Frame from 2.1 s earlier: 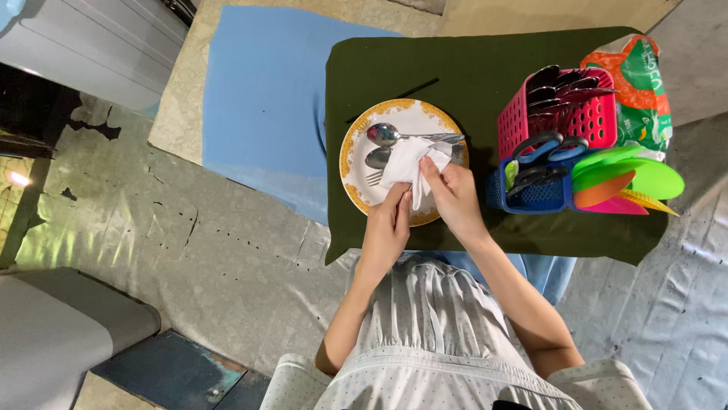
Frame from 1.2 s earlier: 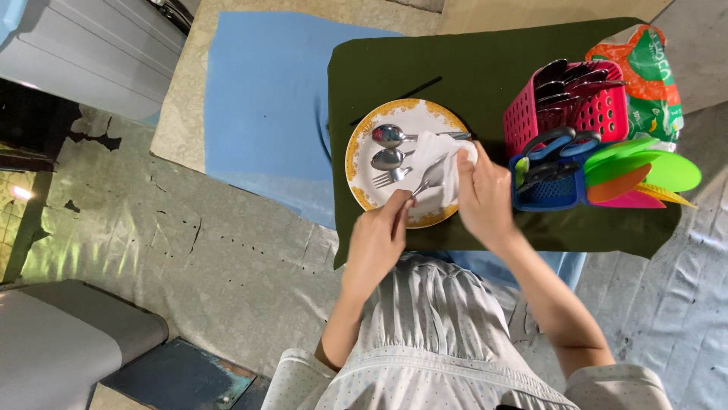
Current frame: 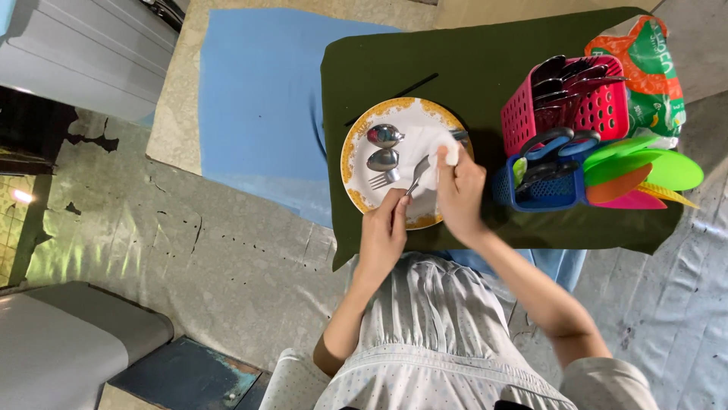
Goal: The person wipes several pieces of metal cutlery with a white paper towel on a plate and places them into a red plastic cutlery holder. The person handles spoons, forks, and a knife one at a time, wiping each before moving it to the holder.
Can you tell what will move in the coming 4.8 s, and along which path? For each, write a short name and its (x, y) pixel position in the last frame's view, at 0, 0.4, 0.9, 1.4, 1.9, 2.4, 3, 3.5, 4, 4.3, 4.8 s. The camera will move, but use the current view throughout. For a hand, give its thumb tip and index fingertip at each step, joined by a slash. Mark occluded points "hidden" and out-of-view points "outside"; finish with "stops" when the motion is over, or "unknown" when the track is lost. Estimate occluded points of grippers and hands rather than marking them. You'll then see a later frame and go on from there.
white paper towel: (428, 153) (403, 161) (435, 138) (399, 179) (402, 181) (411, 162) (414, 163) (427, 123) (423, 128) (433, 123) (490, 128)
large metal spoon: (419, 175) (412, 154) (429, 151) (426, 141) (412, 134) (425, 131) (431, 132) (430, 159) (427, 159) (424, 161) (442, 156)
left hand: (404, 201)/(412, 205) (397, 194)/(408, 195) (394, 204)/(399, 218) (391, 197)/(392, 213) (399, 203)/(399, 216) (401, 205)/(408, 220) (406, 207)/(412, 222) (406, 214)/(410, 230) (406, 211)/(409, 226) (396, 210)/(397, 226) (398, 186)/(399, 198)
right hand: (445, 148)/(443, 176) (407, 160)/(408, 190) (432, 138)/(429, 150) (392, 189)/(397, 193) (390, 185)/(400, 186) (406, 161)/(409, 169) (417, 157)/(415, 173) (430, 110)/(433, 126) (435, 129)/(432, 146) (441, 120)/(448, 143) (508, 128)/(499, 117)

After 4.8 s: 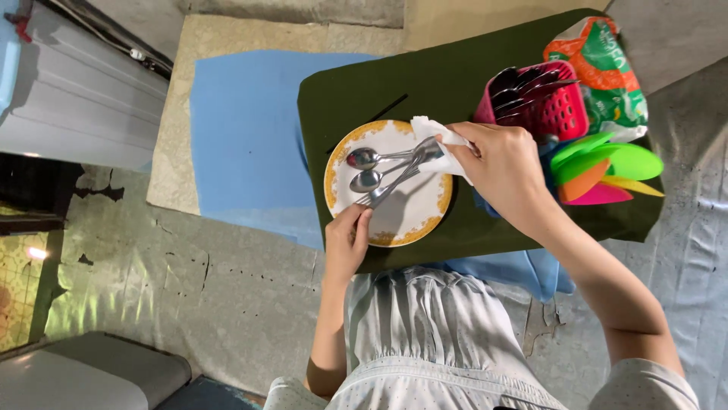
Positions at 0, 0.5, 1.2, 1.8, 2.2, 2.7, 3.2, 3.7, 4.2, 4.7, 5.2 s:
white paper towel: (441, 146) (588, 91) (647, 96) (591, 106) (621, 119) (660, 201) (551, 271) (489, 273) (432, 248) (386, 157) (377, 129)
large metal spoon: (404, 175) (520, 116) (562, 100) (559, 98) hidden hidden hidden hidden hidden hidden hidden
left hand: (368, 209)/(370, 220) (470, 142)/(471, 139) (528, 121)/(528, 116) (499, 120)/(500, 125) (465, 146)/(474, 143) (456, 216)/(467, 213) (515, 288)/(496, 259) (478, 285)/(464, 276) (407, 253)/(413, 243) (328, 143)/(326, 138) (354, 140)/(350, 133)
right hand: (458, 144)/(448, 135) (617, 84)/(607, 74) (669, 89)/(659, 84) (616, 111)/(601, 102) (642, 126)/(632, 118) (661, 208)/(652, 199) (558, 273)/(558, 261) (494, 293)/(495, 249) (444, 241)/(434, 221) (372, 158)/(372, 140) (386, 135)/(373, 126)

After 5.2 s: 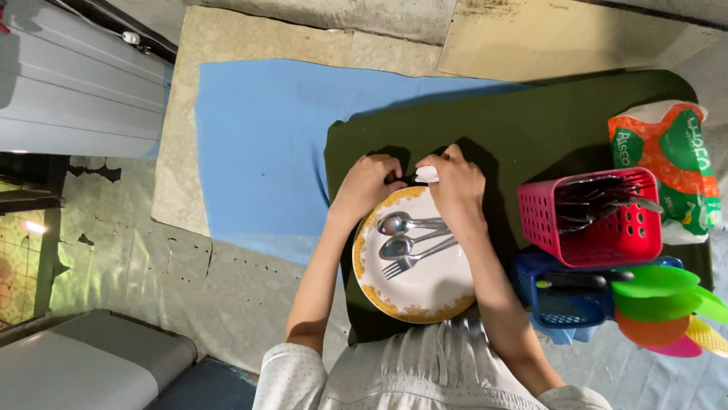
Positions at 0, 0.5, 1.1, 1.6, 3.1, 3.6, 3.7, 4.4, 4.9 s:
white paper towel: (427, 174) (426, 174) (431, 172) (428, 191) (405, 272) (419, 260) (416, 260) (413, 269) (406, 295)
thin black straw: (407, 178) (407, 177) (409, 173) (388, 179) (410, 270) (419, 271) (419, 271) (420, 276) (424, 248)
left hand: (402, 187)/(398, 179) (401, 185)/(398, 180) (397, 183)/(396, 175) (364, 224)/(373, 220) (399, 299)/(410, 310) (409, 298)/(418, 309) (409, 299)/(417, 308) (412, 297)/(422, 307) (411, 293)/(423, 304)
right hand: (436, 182)/(422, 171) (436, 182)/(425, 169) (441, 183)/(429, 166) (445, 195)/(439, 169) (418, 244)/(394, 260) (455, 240)/(421, 235) (455, 243)/(419, 230) (445, 243)/(424, 252) (422, 280)/(414, 296)

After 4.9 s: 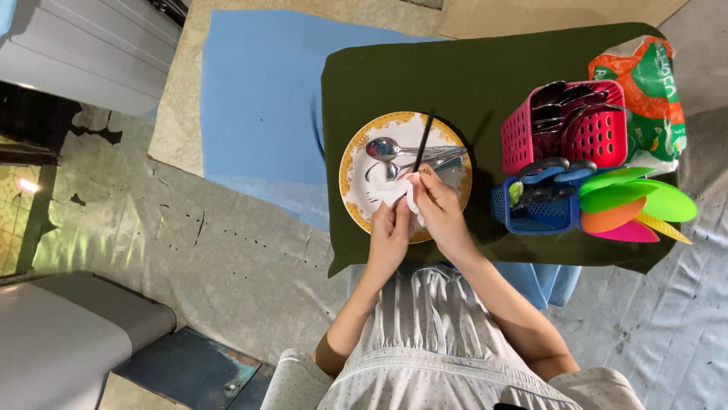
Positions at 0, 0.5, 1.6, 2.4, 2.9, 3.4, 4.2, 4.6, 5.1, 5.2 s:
white paper towel: (396, 194) (404, 181) (425, 231) (437, 250) (416, 257) (409, 181) (459, 127) (455, 164) (578, 232) (594, 239)
thin black straw: (417, 159) (438, 156) (457, 215) (472, 249) (452, 234) (438, 163) (407, 161) (403, 173) (514, 220) (546, 233)
left hand: (401, 199)/(412, 209) (391, 217)/(402, 228) (432, 255)/(445, 265) (439, 280)/(454, 295) (421, 262)/(430, 266) (388, 211)/(400, 226) (364, 171)/(371, 188) (351, 164)/(357, 182) (456, 190)/(457, 197) (481, 198)/(481, 203)
right hand: (412, 179)/(404, 195) (438, 162)/(423, 174) (439, 226)/(434, 231) (456, 243)/(452, 248) (426, 260)/(428, 261) (424, 175)/(423, 187) (480, 137)/(471, 140) (473, 175)/(467, 194) (608, 260)/(580, 261) (625, 266)/(596, 271)

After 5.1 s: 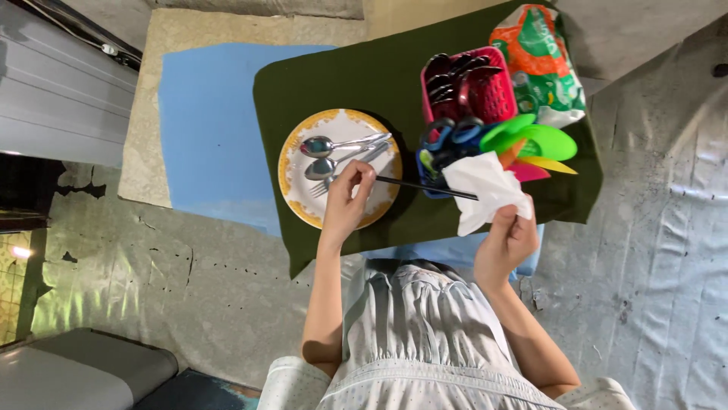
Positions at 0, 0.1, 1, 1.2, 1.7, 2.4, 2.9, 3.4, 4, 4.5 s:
white paper towel: (487, 190) (511, 197) (458, 195) (443, 189) (465, 195) (484, 244) (409, 249) (350, 207) (341, 182) (335, 192)
thin black straw: (419, 187) (449, 194) hidden hidden hidden hidden hidden (404, 185) stops
metal fork: (333, 180) (333, 180) (333, 180) (333, 180) (333, 180) (333, 180) (333, 180) (333, 180) (333, 180) (314, 179)
left hand: (372, 172)/(375, 178) (394, 175)/(396, 179) (429, 200)/(430, 201) (415, 203)/(420, 206) (398, 216)/(406, 217) (426, 253)/(420, 240) (388, 251)/(367, 249) (320, 198)/(313, 193) (327, 187)/(323, 187) (288, 170)/(244, 143)
right hand: (513, 209)/(498, 218) (540, 216)/(521, 227) (473, 197)/(473, 193) (456, 190)/(454, 181) (479, 210)/(486, 208) (524, 247)/(513, 239) (421, 267)/(433, 220) (341, 199)/(338, 186) (351, 186)/(341, 180) (321, 179)/(316, 176)

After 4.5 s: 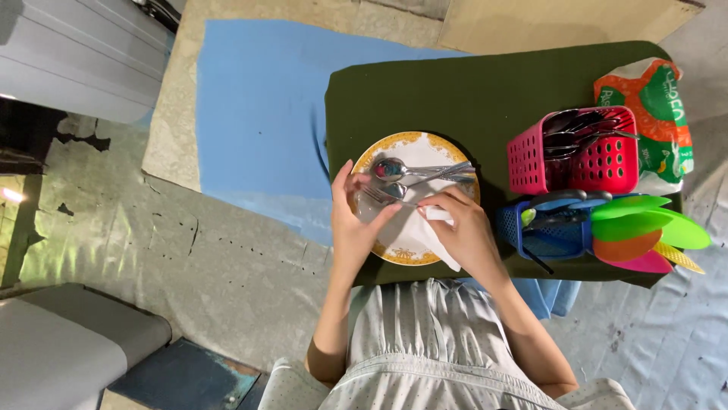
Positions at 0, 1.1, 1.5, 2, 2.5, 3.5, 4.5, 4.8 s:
white paper towel: (438, 230) (436, 185) (421, 183) (446, 167) (422, 184) (427, 191) (446, 159) (414, 185)
metal fork: (400, 202) (417, 186) (438, 178) (428, 199) (435, 170) (444, 172) (425, 200) (430, 169)
left hand: (402, 206)/(350, 165) (421, 204)/(425, 224) (427, 213)/(434, 228) (424, 221)/(437, 230) (420, 216)/(433, 224) (430, 221)/(442, 233) (418, 228)/(433, 235) (417, 217)/(429, 231)
right hand: (423, 213)/(419, 209) (483, 184)/(444, 165) (436, 195)/(427, 191) (450, 172)/(448, 179) (428, 184)/(421, 187) (432, 192)/(429, 200) (448, 175)/(445, 186) (426, 192)/(424, 200)

